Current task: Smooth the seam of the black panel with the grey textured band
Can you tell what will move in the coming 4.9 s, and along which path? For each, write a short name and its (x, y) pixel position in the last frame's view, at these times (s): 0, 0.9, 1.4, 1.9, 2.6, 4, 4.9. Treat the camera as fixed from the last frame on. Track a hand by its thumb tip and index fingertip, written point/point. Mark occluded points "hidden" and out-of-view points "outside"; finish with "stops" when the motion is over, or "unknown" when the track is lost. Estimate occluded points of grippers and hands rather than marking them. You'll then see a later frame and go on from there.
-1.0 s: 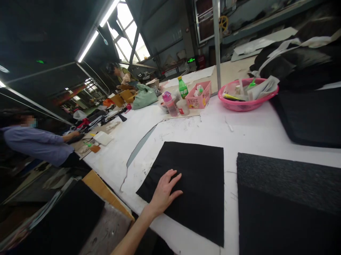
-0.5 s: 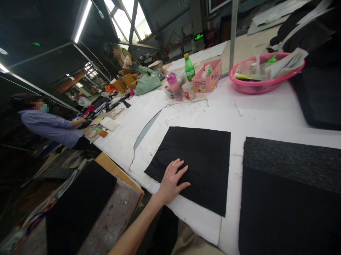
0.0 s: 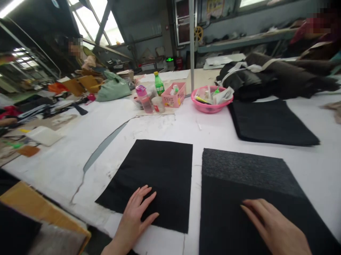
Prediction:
black fabric panel with grey textured band: (256, 202) (259, 198) (257, 202) (257, 202) (257, 195) (254, 190) (255, 191)
left hand: (156, 210)/(158, 193) (211, 183)/(215, 177) (212, 185)/(209, 181) (212, 186)/(208, 181) (209, 183)/(204, 174) (208, 178)/(210, 178) (207, 180)/(211, 178)
right hand: (249, 213)/(245, 203) (228, 185)/(225, 189) (253, 192)/(258, 193) unknown

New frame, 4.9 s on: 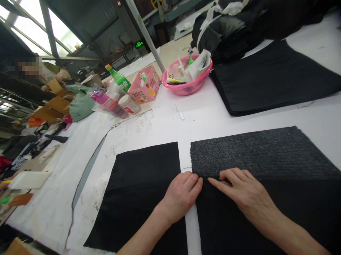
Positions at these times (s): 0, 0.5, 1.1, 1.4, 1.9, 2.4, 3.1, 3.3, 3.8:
black fabric panel with grey textured band: (261, 191) (266, 195) (269, 199) (271, 198) (270, 198) (271, 199) (273, 202) stops
left hand: (199, 187)/(204, 181) (197, 188)/(202, 179) (206, 191)/(211, 180) (205, 192)/(212, 180) (211, 194)/(218, 181) (214, 194)/(224, 180) (224, 193)/(236, 181) (227, 194)/(242, 181) (235, 194)/(251, 181)
right hand: (226, 184)/(211, 179) (226, 183)/(210, 179) (226, 184)/(212, 180) (232, 182)/(220, 181) (234, 184)/(222, 181) (248, 184)/(233, 181) (265, 185)/(246, 181) (270, 185)/(251, 181) (279, 187)/(260, 181)

